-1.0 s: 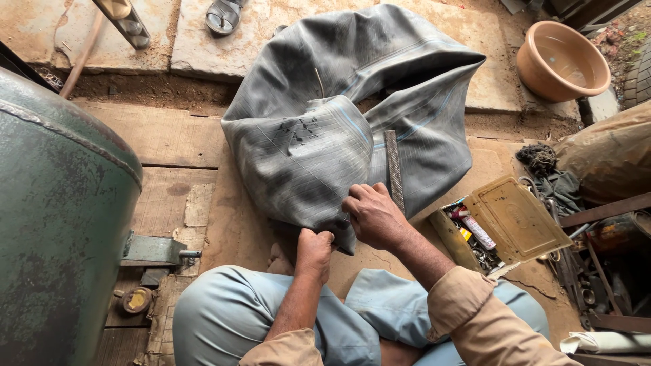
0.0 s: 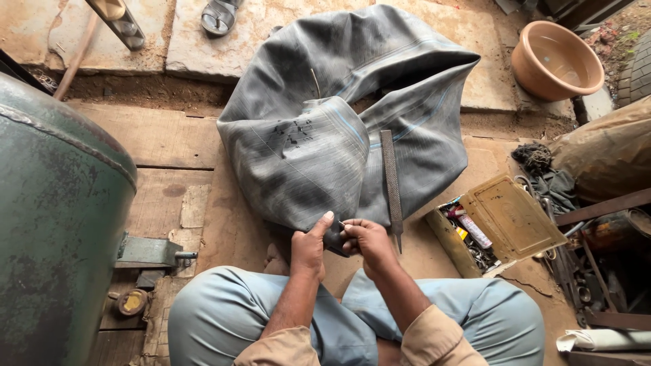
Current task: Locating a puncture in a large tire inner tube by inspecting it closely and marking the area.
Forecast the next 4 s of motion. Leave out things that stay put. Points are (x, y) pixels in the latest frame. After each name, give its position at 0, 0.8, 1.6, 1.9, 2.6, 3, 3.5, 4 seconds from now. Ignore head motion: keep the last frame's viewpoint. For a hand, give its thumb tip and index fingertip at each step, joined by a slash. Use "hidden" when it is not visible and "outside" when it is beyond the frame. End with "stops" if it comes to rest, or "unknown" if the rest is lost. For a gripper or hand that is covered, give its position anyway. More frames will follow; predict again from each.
large grey rubber inner tube: (338, 127) (338, 125) (337, 126) (336, 126) (337, 131) (338, 131) (340, 125) (359, 146)
left hand: (328, 215)/(331, 218) (323, 218)/(320, 233) (323, 220)/(317, 234) (324, 220)/(319, 232) (321, 215)/(326, 227) (304, 207)/(320, 212) (320, 215)/(315, 211) (331, 231)/(285, 230)
right hand: (348, 226)/(344, 225) (343, 232)/(339, 228) (342, 232)/(339, 229) (342, 232)/(339, 228) (348, 232)/(345, 232) (369, 230)/(367, 227) outside outside

